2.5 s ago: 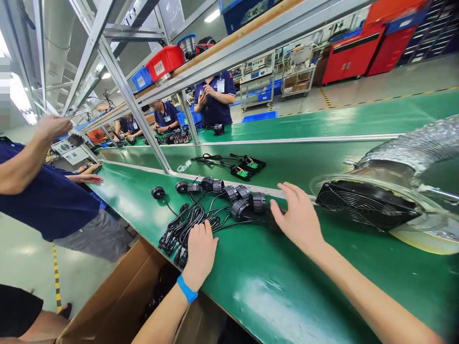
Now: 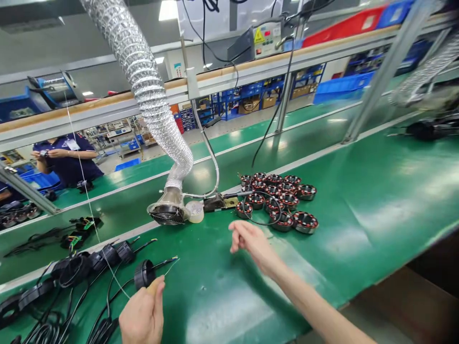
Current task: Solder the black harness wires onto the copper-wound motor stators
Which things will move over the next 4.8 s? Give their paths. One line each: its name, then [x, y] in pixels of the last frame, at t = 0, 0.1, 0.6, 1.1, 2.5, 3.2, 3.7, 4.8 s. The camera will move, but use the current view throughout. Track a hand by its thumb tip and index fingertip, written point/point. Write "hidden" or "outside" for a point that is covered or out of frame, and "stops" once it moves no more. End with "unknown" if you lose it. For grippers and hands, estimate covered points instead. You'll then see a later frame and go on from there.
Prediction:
black harness with round cap: [145, 275] [145, 275] [145, 275] [145, 275] hidden outside stops
thin solder wire: [106, 260] [118, 248] [124, 246] [128, 244] hidden [140, 238] [142, 228] [144, 239]
soldering iron: [233, 196] [233, 196] [236, 195] [256, 187] [227, 248] [221, 268] [213, 274] [208, 276]
copper-wound motor stator: [245, 209] [245, 209] [245, 209] [245, 209] hidden [208, 269] [199, 273] [198, 273]
left hand: [161, 285]/[165, 282] [161, 282]/[165, 269] [168, 284]/[174, 271] [159, 287]/[165, 276] unknown
right hand: [232, 221]/[229, 229] [235, 202]/[233, 204] [233, 181]/[230, 183] [248, 177]/[244, 178] [227, 256]/[217, 245] [215, 277]/[208, 261] [202, 280]/[200, 264] [197, 283]/[195, 268]

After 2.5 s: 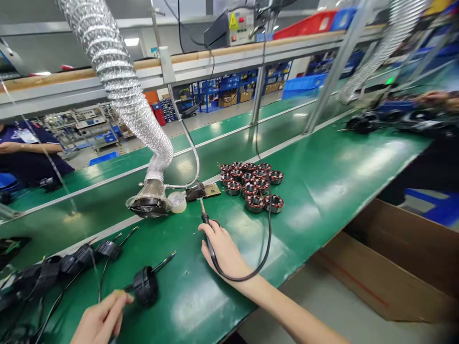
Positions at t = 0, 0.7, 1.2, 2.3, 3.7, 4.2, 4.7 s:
black harness with round cap: hidden [131, 337] [131, 337] [131, 337] [139, 314] stops
thin solder wire: hidden [121, 233] [124, 222] [126, 234] [116, 229] [119, 233] [126, 233]
soldering iron: [209, 232] [203, 251] [196, 258] [192, 260] [172, 252] [168, 260] [162, 257]
copper-wound motor stator: hidden [191, 254] [183, 258] [182, 259] [167, 267] [164, 266] [162, 266]
right hand: [209, 240]/[200, 231] [198, 260]/[192, 246] [187, 264]/[184, 250] [182, 268]/[180, 255] [159, 259]/[163, 248] [157, 265]/[159, 254] [156, 259]/[152, 254]

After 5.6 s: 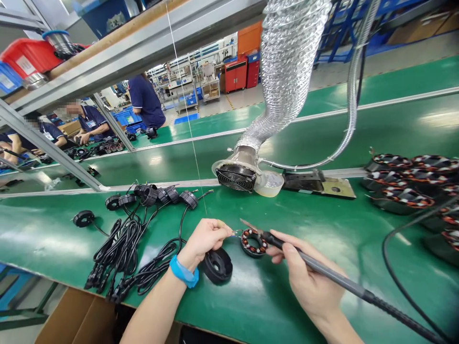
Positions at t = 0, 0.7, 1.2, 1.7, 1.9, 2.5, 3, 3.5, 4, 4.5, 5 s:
soldering iron: [301, 256] [296, 260] [298, 259] [298, 258] [298, 259] [300, 259] [273, 248] [280, 244] [289, 258] [300, 257] [296, 256]
right hand: [282, 242]/[271, 231] [278, 247]/[265, 241] [280, 244]/[267, 240] [281, 245]/[268, 239] [279, 244]/[267, 239] [284, 245]/[271, 238] [258, 238]/[248, 224] [261, 233]/[254, 223] [272, 246]/[262, 246] [283, 245]/[271, 242] [278, 245]/[267, 239]

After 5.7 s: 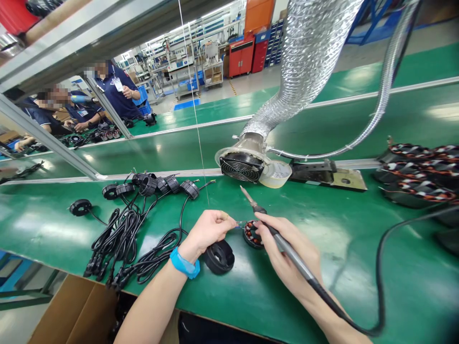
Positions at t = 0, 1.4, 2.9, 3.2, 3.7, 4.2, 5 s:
soldering iron: [278, 238] [303, 246] [274, 244] [260, 241] [265, 247] [286, 247] [302, 260]
left hand: [243, 223]/[235, 229] [242, 227]/[236, 233] [247, 225]/[236, 234] [248, 229]/[238, 234] [253, 238]/[241, 239] [251, 235]/[239, 238] [248, 235]/[236, 238]
right hand: [260, 228]/[254, 216] [280, 232]/[273, 226] [257, 231]/[251, 218] [249, 230]/[238, 213] [255, 237]/[246, 223] [262, 242]/[265, 221] [281, 248]/[279, 237]

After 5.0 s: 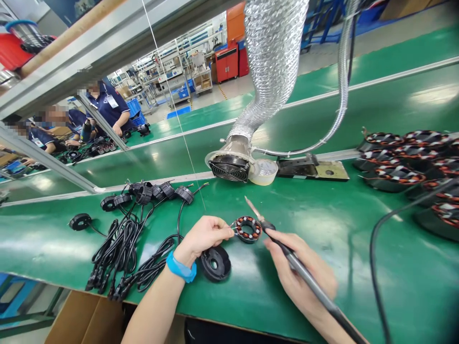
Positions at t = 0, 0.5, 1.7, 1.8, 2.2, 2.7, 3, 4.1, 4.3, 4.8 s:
black harness with round cap: [215, 264] [215, 263] [215, 263] [215, 263] [218, 264] [216, 266] [216, 263] [223, 259] stops
soldering iron: [287, 252] [294, 273] [298, 271] [287, 262] [256, 236] [271, 234] [282, 234] [277, 239] stops
copper-wound motor stator: [247, 229] [247, 229] [247, 229] [247, 229] [243, 229] [253, 245] [263, 233] stops
left hand: [239, 233]/[229, 237] [237, 232]/[228, 236] [236, 232]/[229, 238] [237, 231]/[229, 238] [237, 227]/[232, 235] [235, 226]/[233, 234] [238, 239]/[231, 240] [242, 229]/[231, 234] [253, 231]/[240, 234] [255, 231]/[240, 235]
right hand: [269, 243]/[264, 232] [281, 259]/[269, 258] [285, 260]/[273, 256] unknown

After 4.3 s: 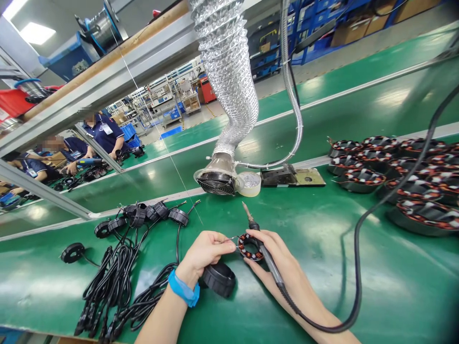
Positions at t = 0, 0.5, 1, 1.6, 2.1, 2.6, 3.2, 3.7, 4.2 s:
black harness with round cap: [219, 278] [219, 278] [219, 278] [218, 282] [218, 284] [220, 276] [211, 238] stops
thin solder wire: [189, 203] [190, 203] [190, 204] [191, 205] [190, 206] [185, 201] [172, 189] [186, 200] hidden
soldering iron: [265, 251] [263, 250] [264, 250] [266, 251] [264, 251] [260, 254] outside [402, 223] [317, 315]
copper-wound motor stator: [251, 247] [250, 247] [250, 247] [251, 248] [250, 249] [248, 249] [230, 223] stops
copper-wound motor stator: [425, 216] [425, 216] [425, 216] [425, 216] [425, 216] [425, 216] [426, 209] [428, 203] [284, 282]
left hand: [240, 246]/[231, 251] [241, 246]/[232, 251] [232, 237]/[231, 249] [232, 245]/[228, 250] [235, 241]/[233, 252] [237, 237]/[235, 245] [213, 204]/[214, 210] [210, 242]/[214, 241] unknown
right hand: [253, 252]/[247, 233] [251, 253]/[245, 233] [251, 253]/[247, 233] [254, 253]/[248, 233] [253, 254]/[246, 234] [250, 257]/[243, 234] [431, 254]/[455, 224] [395, 211]/[386, 192] [311, 304]/[285, 285]

